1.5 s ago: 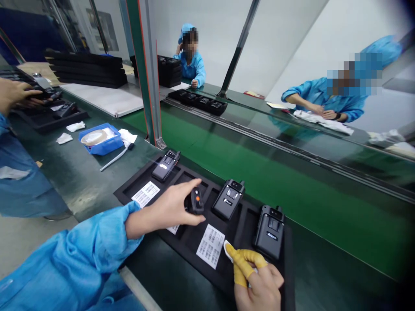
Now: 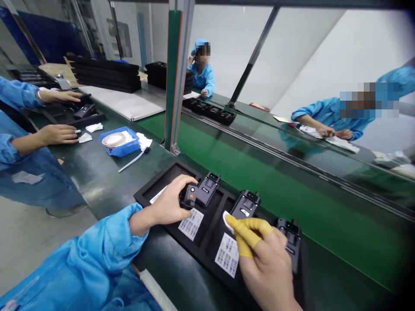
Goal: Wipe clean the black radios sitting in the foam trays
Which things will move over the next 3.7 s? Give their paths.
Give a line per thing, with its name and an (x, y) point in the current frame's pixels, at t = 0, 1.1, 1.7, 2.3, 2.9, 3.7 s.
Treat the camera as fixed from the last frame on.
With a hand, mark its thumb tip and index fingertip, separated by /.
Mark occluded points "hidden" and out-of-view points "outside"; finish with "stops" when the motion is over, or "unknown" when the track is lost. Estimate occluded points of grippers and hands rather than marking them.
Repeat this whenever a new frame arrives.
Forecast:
small white wiping pad: (228, 219) (195, 196) (188, 186) (185, 187) (192, 197) (185, 184)
right hand: (244, 234)/(230, 222) (210, 206)/(192, 197) (196, 200)/(188, 201) (200, 199)/(184, 195) (210, 204)/(190, 197) (195, 196)/(187, 195)

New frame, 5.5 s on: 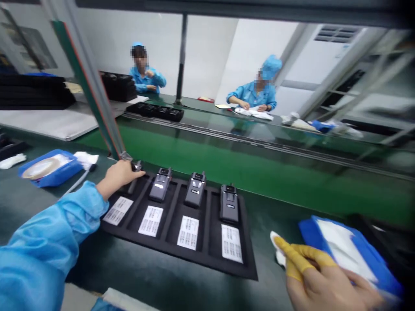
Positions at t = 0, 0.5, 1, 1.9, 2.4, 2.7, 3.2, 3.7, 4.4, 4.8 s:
small white wiping pad: hidden outside (331, 243) (237, 190) (234, 188) (237, 186) (231, 188) (245, 191) (244, 190) (238, 186)

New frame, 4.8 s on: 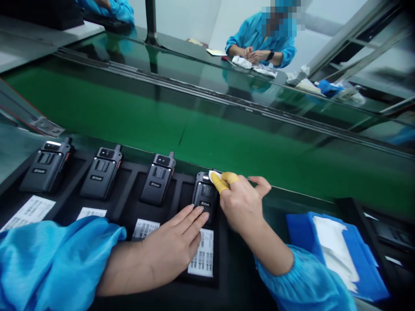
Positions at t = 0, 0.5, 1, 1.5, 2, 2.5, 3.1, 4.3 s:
small white wiping pad: (213, 175) (202, 173) (155, 166) (154, 169) (163, 168) (168, 170) (168, 167) (176, 173)
left hand: (198, 244)/(200, 233) (154, 242)/(161, 209) (147, 240)/(156, 213) (147, 234)/(153, 209) (142, 226)/(154, 209) (141, 227)/(153, 211) (136, 230)/(150, 213) (140, 229)/(151, 213)
right hand: (227, 186)/(218, 190) (217, 185)/(209, 189) (170, 171)/(161, 174) (168, 171)/(164, 178) (173, 171)/(167, 176) (182, 172)/(175, 176) (182, 176)/(175, 180) (188, 182)/(179, 184)

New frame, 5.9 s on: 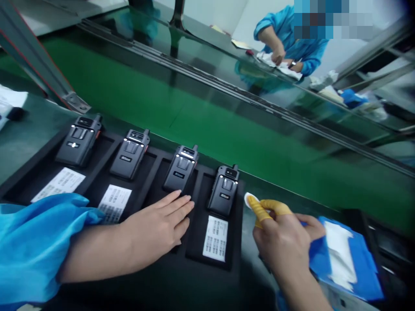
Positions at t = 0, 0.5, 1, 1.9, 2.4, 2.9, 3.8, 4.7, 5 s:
small white wiping pad: (249, 200) (224, 192) (231, 195) hidden hidden (309, 237) (176, 161) (132, 143) (151, 144)
left hand: (182, 236)/(190, 222) (208, 255)/(219, 221) (210, 249)/(222, 222) (207, 241)/(222, 220) (207, 246)/(222, 226) (151, 239)/(167, 218) (125, 222)/(131, 189) (125, 216)/(131, 194) (125, 216)/(132, 194)
right hand: (266, 219)/(260, 222) (243, 209)/(231, 215) (245, 208)/(234, 216) unknown

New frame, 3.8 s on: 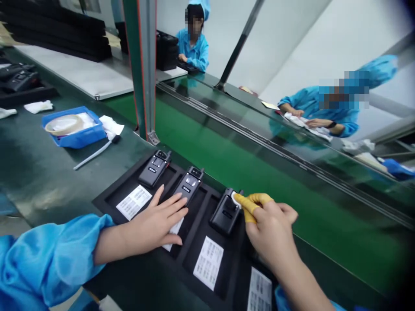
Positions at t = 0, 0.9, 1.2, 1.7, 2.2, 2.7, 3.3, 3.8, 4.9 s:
small white wiping pad: (235, 198) (194, 171) (208, 176) (202, 172) (198, 172) (212, 176) (187, 189) (185, 188) (181, 162)
left hand: (184, 243)/(190, 212) (182, 236)/(187, 216) (182, 236)/(188, 217) (181, 236)/(188, 218) (181, 235)/(187, 218) (181, 233)/(187, 217) (182, 233)/(185, 215) (182, 230)/(185, 215) (158, 218)/(158, 196)
right hand: (255, 213)/(241, 214) (205, 178)/(199, 182) (218, 183)/(212, 188) (213, 178)/(208, 186) (209, 180)/(202, 185) (220, 187)/(213, 193) (199, 197)/(193, 202) (197, 198)/(192, 204) (193, 169)/(187, 173)

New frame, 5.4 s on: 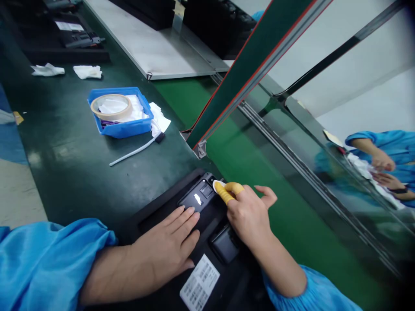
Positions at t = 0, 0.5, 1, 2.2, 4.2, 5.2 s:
small white wiping pad: (217, 185) (219, 184) (214, 175) (195, 201) outside hidden
right hand: (231, 196)/(221, 202) (237, 195)/(225, 196) (227, 188)/(216, 190) (211, 213)/(202, 218) outside outside

